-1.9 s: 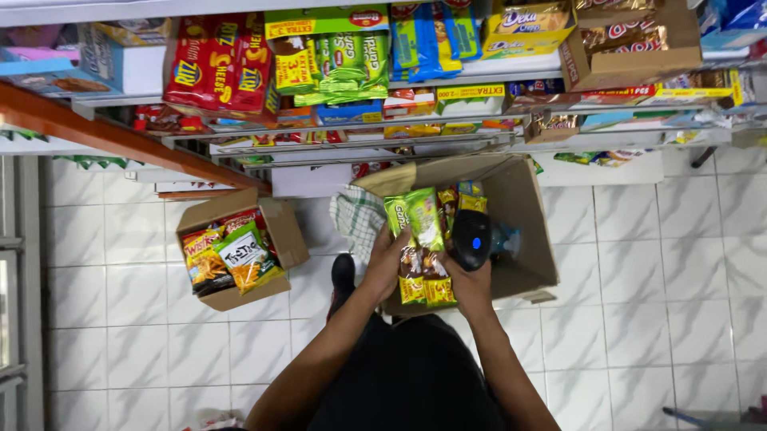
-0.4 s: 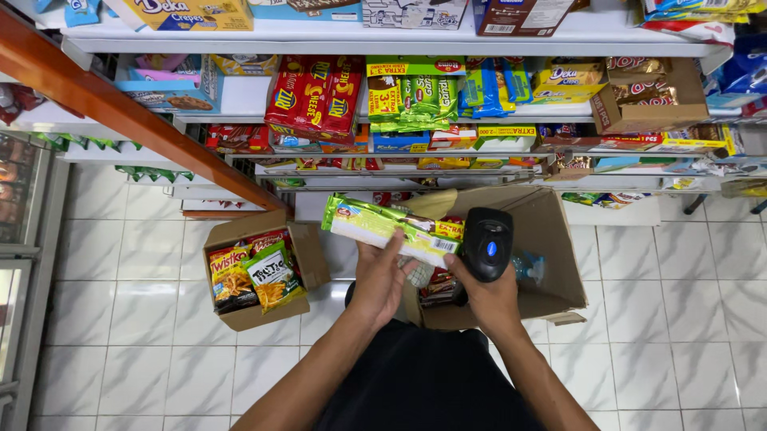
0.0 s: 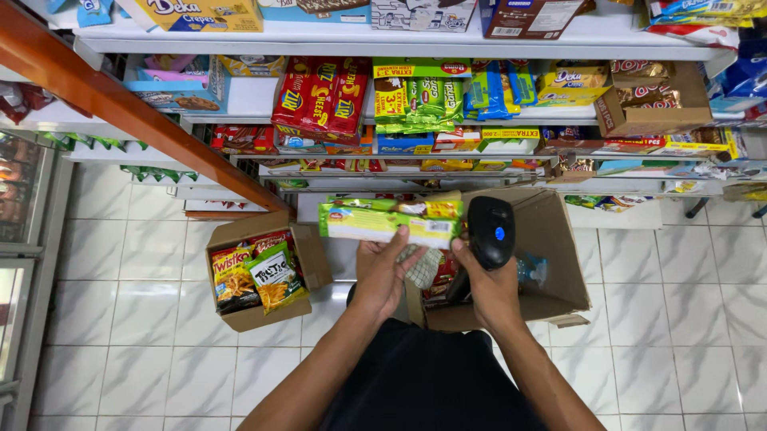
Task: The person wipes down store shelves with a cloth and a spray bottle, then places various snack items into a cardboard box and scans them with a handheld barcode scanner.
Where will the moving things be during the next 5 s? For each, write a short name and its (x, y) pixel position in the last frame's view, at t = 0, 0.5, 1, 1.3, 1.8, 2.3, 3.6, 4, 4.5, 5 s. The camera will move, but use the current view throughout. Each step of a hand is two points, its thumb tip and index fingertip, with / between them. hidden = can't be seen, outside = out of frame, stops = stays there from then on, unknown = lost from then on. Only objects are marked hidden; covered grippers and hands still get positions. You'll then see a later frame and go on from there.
black handheld barcode scanner: (490, 231) (443, 259) (494, 229) (482, 225) (489, 221) (473, 218) (477, 211) (472, 228) (470, 249) (452, 199)
green Sari Gandum biscuit pack: (391, 224) (362, 213) (374, 216) (393, 202) (385, 217) (376, 215) (397, 180) (441, 163) (443, 163) (431, 133)
green Sari Gandum biscuit pack: (401, 207) (368, 193) (372, 227) (376, 227) (373, 231) (375, 242) (390, 210) (423, 179) (422, 189) (394, 160)
left hand: (405, 228)/(399, 223) (384, 212)/(382, 204) (378, 214)/(381, 210) (387, 231)/(389, 205) (384, 223)/(384, 197) (390, 225)/(386, 214) (406, 196)/(404, 183) (436, 168)/(451, 166) (444, 190)/(446, 184) (408, 151)/(401, 126)
right hand: (453, 246)/(457, 234) (417, 283)/(420, 271) (455, 241)/(461, 228) (447, 242)/(460, 223) (452, 233)/(458, 223) (433, 232)/(443, 213) (443, 219)/(453, 222) (457, 221)/(466, 207) (440, 239)/(471, 220) (428, 196)/(448, 183)

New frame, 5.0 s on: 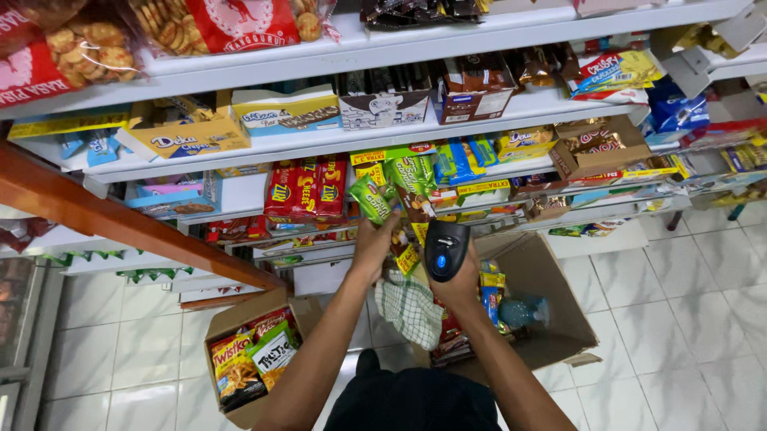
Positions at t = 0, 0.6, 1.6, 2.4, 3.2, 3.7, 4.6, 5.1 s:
black handheld barcode scanner: (446, 250) (421, 208) (463, 239) (472, 203) (501, 249) (514, 269) (499, 276) (503, 264)
green Sari Gandum biscuit pack: (415, 194) (414, 173) (423, 156) stops
green Sari Gandum biscuit pack: (386, 220) (370, 219) (418, 216) (403, 188) (404, 149) stops
left hand: (397, 212)/(386, 189) (385, 210)/(380, 192) (424, 216)/(414, 202) (414, 212)/(408, 194) (464, 260)/(462, 254) (475, 289)/(461, 276) (457, 268)/(443, 262) (462, 267)/(443, 259)
right hand: (423, 252)/(438, 237) (407, 222)/(418, 199) (438, 248)/(447, 229) (438, 204)/(446, 203) (478, 252)/(482, 249) (501, 276)/(502, 277) (500, 292)/(502, 283) (501, 278)/(506, 279)

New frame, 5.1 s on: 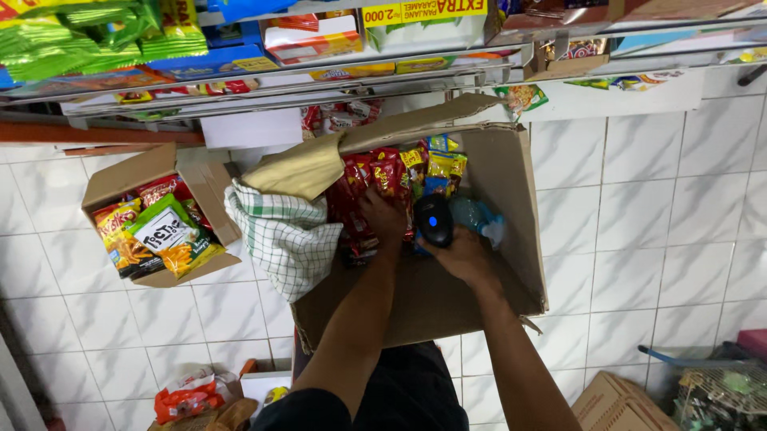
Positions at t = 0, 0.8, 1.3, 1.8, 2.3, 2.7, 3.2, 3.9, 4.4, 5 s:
black handheld barcode scanner: (434, 220) (434, 220) (441, 216) (460, 241) (410, 288) (254, 331) (175, 352) (306, 270) (207, 332) (165, 327)
red Ritz cheese cracker pack: (387, 186) (396, 183) (397, 193) (403, 264) (329, 307) (171, 329) (131, 304) (196, 320) (138, 334) (62, 341)
pair of red Ritz cracker packs: (360, 186) (370, 189) (369, 187) (421, 228) (359, 273) (195, 315) (156, 362) (174, 317) (144, 308) (81, 304)
white and green checkered cloth: (284, 238) (284, 238) (284, 238) (284, 238) (284, 238) (284, 238) (306, 219) (332, 225) (285, 257) (258, 266)
left hand: (398, 201)/(374, 188) (415, 196)/(391, 181) (407, 198)/(397, 186) (411, 269)/(397, 227) (334, 316)/(333, 282) (175, 334)/(200, 298) (146, 339)/(142, 291) (183, 313)/(198, 280) (134, 331)/(154, 298) (46, 339)/(68, 296)
right hand: (422, 243)/(435, 238) (419, 243)/(429, 237) (426, 236)/(436, 235) (429, 261)/(436, 245) (363, 297)/(390, 281) (204, 348)/(232, 325) (132, 366)/(158, 347) (302, 288)/(311, 267) (170, 349)/(192, 325) (127, 349)/(158, 313)

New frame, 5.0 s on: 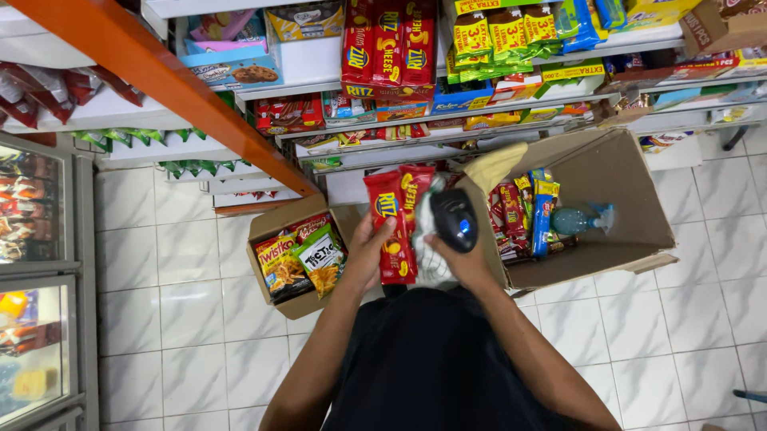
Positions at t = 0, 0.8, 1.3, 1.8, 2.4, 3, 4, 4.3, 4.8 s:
black handheld barcode scanner: (454, 219) (433, 220) (426, 211) (410, 219) (465, 206) (428, 197) (424, 228) (389, 240) (412, 211)
red Ritz cheese cracker pack: (391, 227) (391, 224) (374, 232) (378, 233) (365, 221) (393, 225) (390, 236) (387, 231) (381, 222)
pair of red Ritz cracker packs: (413, 198) (383, 225) (368, 257) (368, 219) (343, 229) (367, 210) (365, 213) (350, 195) (374, 205)
white and green checkered cloth: (429, 233) (415, 198) (408, 195) (394, 193) (429, 202) (406, 193) (397, 194) (386, 187) (391, 185)
left hand: (393, 219)/(393, 200) (404, 231)/(388, 197) (381, 245)/(389, 210) (372, 213)/(396, 211) (339, 210)/(369, 194) (385, 213)/(392, 209) (382, 214)/(387, 202) (354, 206)/(389, 196) (369, 208)/(368, 183)
right hand: (427, 236)/(441, 215) (405, 236)/(417, 222) (403, 228)/(416, 210) (390, 235)/(407, 199) (425, 227)/(439, 205) (401, 225)/(414, 201) (404, 244)/(421, 212) (390, 261)/(387, 224) (392, 231)/(404, 207)

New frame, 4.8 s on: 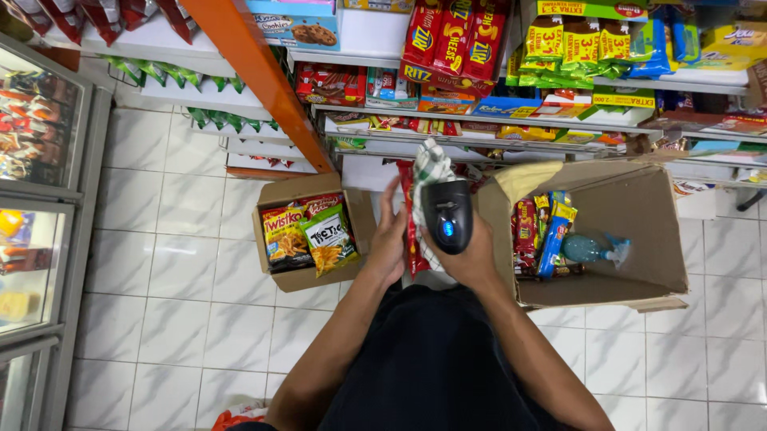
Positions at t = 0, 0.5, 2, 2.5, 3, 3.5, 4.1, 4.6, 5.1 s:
black handheld barcode scanner: (447, 215) (499, 213) (504, 233) (494, 246) (496, 242) (465, 238) (481, 218) (488, 252) (516, 260)
red Ritz cheese cracker pack: (410, 221) (414, 235) (480, 239) (498, 234) (500, 213) (425, 232) (408, 205) (447, 213) (512, 251)
pair of red Ritz cracker packs: (405, 204) (395, 204) (433, 234) (432, 218) (421, 230) (394, 226) (394, 233) (428, 234) (432, 237)
white and green checkered cloth: (429, 186) (455, 197) (487, 240) (466, 237) stops
left hand: (403, 205)/(400, 181) (411, 219)/(408, 200) (438, 226)/(444, 230) (457, 233)/(449, 219) (433, 225)/(432, 211) (409, 220)/(413, 222) (391, 214)/(381, 199) (424, 216)/(418, 203) (464, 238)/(446, 218)
right hand: (424, 232)/(439, 210) (455, 221)/(476, 203) (502, 248)/(511, 230) (460, 262)/(474, 253) (463, 245)/(473, 240) (442, 259)/(449, 241) (445, 228)/(453, 218) (465, 271)/(466, 267) (494, 279)/(492, 263)

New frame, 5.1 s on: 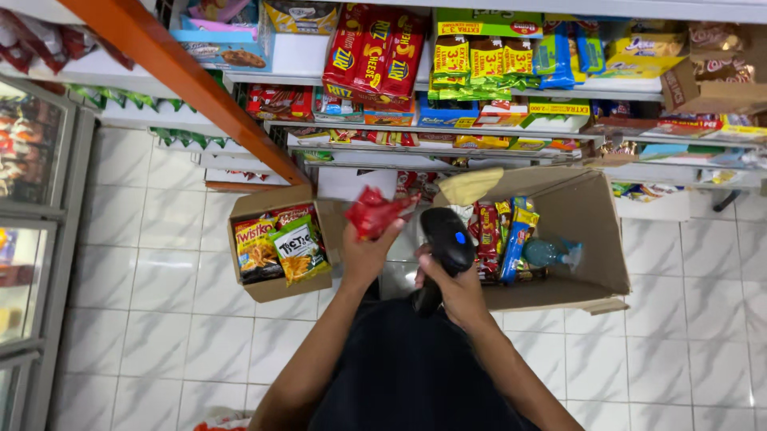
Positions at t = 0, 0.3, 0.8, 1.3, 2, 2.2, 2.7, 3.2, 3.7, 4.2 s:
black handheld barcode scanner: (447, 242) (450, 222) (442, 156) (413, 111) (403, 118) (407, 120) (370, 174) (326, 203) (338, 194) (340, 191)
red Ritz cheese cracker pack: (376, 212) (396, 240) (335, 104) (273, 17) outside outside stops
pair of red Ritz cracker packs: (369, 221) (399, 212) (330, 150) (321, 120) (310, 122) (311, 118) (308, 156) (313, 148) (313, 181) (316, 181)
left hand: (399, 221)/(383, 203) (399, 234)/(405, 212) (336, 161)/(332, 135) (316, 134)/(320, 109) (313, 133)/(315, 114) (320, 128)/(319, 111) (320, 148)/(320, 144) (307, 150)/(330, 139) (320, 180)/(329, 174) (318, 177)/(333, 166)
right hand: (424, 260)/(425, 246) (429, 247)/(436, 230) (413, 180)/(427, 151) (380, 123)/(396, 114) (369, 113)/(402, 113) (371, 113)/(399, 117) (337, 180)/(353, 173) (327, 210)/(336, 181) (322, 223)/(334, 189) (324, 221)/(338, 190)

